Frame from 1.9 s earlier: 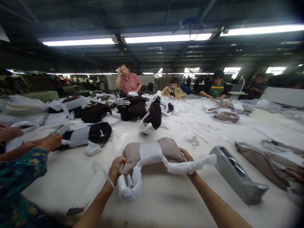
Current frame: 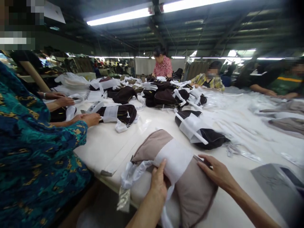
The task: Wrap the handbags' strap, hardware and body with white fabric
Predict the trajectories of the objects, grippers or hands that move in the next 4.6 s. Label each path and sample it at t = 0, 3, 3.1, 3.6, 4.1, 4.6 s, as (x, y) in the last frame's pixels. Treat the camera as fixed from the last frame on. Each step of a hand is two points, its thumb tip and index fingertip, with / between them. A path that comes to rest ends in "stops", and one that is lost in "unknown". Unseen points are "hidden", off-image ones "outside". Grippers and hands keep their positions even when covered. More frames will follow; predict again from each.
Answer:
black handbag with white wrap and barcode tag: (198, 131) (197, 127) (197, 125) (161, 139) (149, 155) (149, 153)
small white fabric piece: hidden hidden hidden (197, 162) (183, 195) (183, 196)
left hand: (165, 159)/(164, 158) (198, 127)/(188, 123) (197, 126)/(186, 122) (149, 139)/(147, 131) (133, 151)/(138, 141) (134, 149)/(137, 140)
right hand: (199, 161)/(198, 155) (211, 131)/(214, 133) (210, 131)/(213, 133) (218, 149)/(214, 145) (207, 143)/(205, 141) (189, 183)/(180, 173)

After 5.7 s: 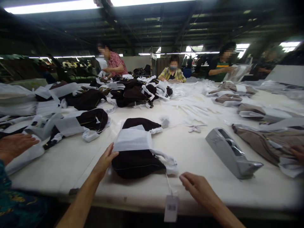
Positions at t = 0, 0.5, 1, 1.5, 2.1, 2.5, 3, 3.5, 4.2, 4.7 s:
black handbag with white wrap and barcode tag: (136, 148) (134, 146) (136, 146) (134, 144) (131, 144) (129, 145) (129, 146) (132, 145) (132, 144) (134, 145)
small white fabric piece: (171, 169) (166, 168) (164, 160) (158, 144) (141, 152) (126, 152) (125, 154) (126, 157) (122, 158) (130, 160)
left hand: (117, 152)/(115, 143) (163, 147)/(166, 158) (159, 140)/(160, 139) (155, 145)/(156, 147) (136, 158)/(142, 148) (122, 159)/(123, 161) (124, 158)/(121, 160) (125, 158)/(123, 160) (126, 161)/(122, 164) (128, 163)/(125, 167)
right hand: (181, 178)/(184, 187) (169, 158)/(164, 154) (171, 162)/(169, 154) (162, 144)/(160, 147) (142, 141)/(140, 149) (131, 155)/(126, 150) (131, 155)/(128, 153) (128, 157)/(128, 159) (128, 161)/(125, 160) (133, 163)/(127, 164)

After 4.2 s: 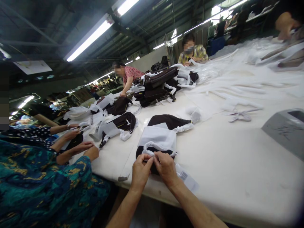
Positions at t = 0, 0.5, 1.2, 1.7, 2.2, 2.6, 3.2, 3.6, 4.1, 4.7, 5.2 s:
small white fabric piece: (150, 154) (157, 156) (155, 151) (155, 151) (157, 152) (156, 151) (155, 150) (155, 149) (155, 144) (155, 146) (156, 148)
left hand: (153, 158)/(151, 159) (155, 159)/(154, 163) (156, 156)/(154, 159) (155, 159)/(156, 159) (156, 158)/(155, 158) (157, 159)/(156, 161) (153, 159)/(149, 155) (155, 158)/(155, 157) (153, 151)/(154, 148) (152, 149)/(153, 151) (154, 152)/(154, 152)
right hand: (156, 157)/(154, 156) (159, 160)/(154, 161) (158, 156)/(154, 148) (158, 157)/(155, 149) (160, 155)/(157, 147) (159, 155)/(157, 151) (158, 154)/(157, 148) (158, 153)/(157, 147) (156, 149)/(156, 152) (155, 149)/(153, 149) (157, 151)/(156, 145)

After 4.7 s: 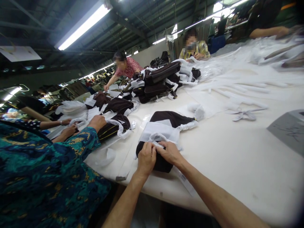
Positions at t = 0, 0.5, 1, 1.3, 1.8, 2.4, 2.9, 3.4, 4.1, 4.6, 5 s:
small white fabric piece: (157, 144) (158, 146) (158, 145) (158, 146) (158, 148) (159, 147) (160, 150) (159, 149) (225, 149) (245, 148) (245, 148)
left hand: (154, 148)/(155, 150) (156, 151)/(156, 151) (157, 152)/(159, 149) (156, 150)/(156, 153) (154, 150)/(155, 154) (157, 151)/(157, 153) (157, 149)/(157, 151) (160, 158)/(158, 156) (177, 164)/(177, 152) (193, 161)/(193, 156) (189, 147)/(194, 152)
right hand: (157, 147)/(155, 148) (159, 150)/(157, 143) (160, 149)/(158, 144) (159, 150)/(158, 146) (160, 152)/(157, 145) (160, 152)/(155, 145) (160, 149)/(158, 146) (163, 148)/(159, 147) (233, 148)/(232, 143) (186, 142)/(183, 148) (203, 128)/(186, 134)

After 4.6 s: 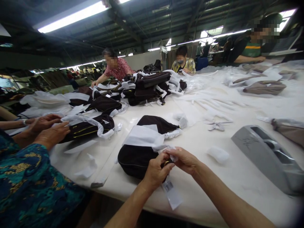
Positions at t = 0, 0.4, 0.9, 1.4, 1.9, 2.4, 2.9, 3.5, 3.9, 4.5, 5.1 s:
left hand: (173, 165)/(173, 161) (171, 152)/(174, 157) (169, 154)/(173, 159) (169, 153)/(174, 157) (172, 155)/(173, 164) (175, 161)/(176, 160) (166, 155)/(167, 150) (165, 154)/(164, 154) (166, 153)/(164, 154) (173, 160)/(175, 160) (172, 160)/(172, 151)
right hand: (169, 147)/(166, 153) (184, 135)/(169, 139) (172, 152)/(169, 145) (188, 149)/(179, 150) (186, 162)/(189, 160) (177, 164)/(175, 163) (173, 153)/(171, 157) (172, 157)/(173, 155) (177, 157)/(174, 161) (175, 149)/(171, 151) (178, 151)/(175, 153)

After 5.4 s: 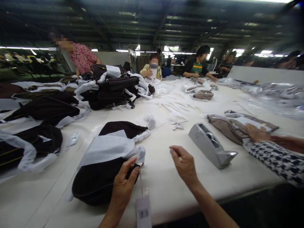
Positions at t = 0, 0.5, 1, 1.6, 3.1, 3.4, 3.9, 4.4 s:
small white fabric piece: (179, 150) (181, 146) (173, 147) (161, 160) (146, 167) (142, 168) (134, 166) (127, 163)
left hand: (138, 170)/(136, 160) (135, 168)/(132, 159) (134, 168)/(132, 159) (132, 168)/(131, 159) (132, 170)/(133, 160) (133, 170)/(132, 159) (134, 166)/(126, 167) (130, 171)/(124, 160)
right hand: (173, 152)/(169, 151) (179, 148)/(178, 146) (173, 146)/(173, 149) (173, 153)/(165, 160) (143, 161)/(139, 159) (140, 161)/(138, 157) (142, 158)/(140, 154) (135, 163)/(138, 158)

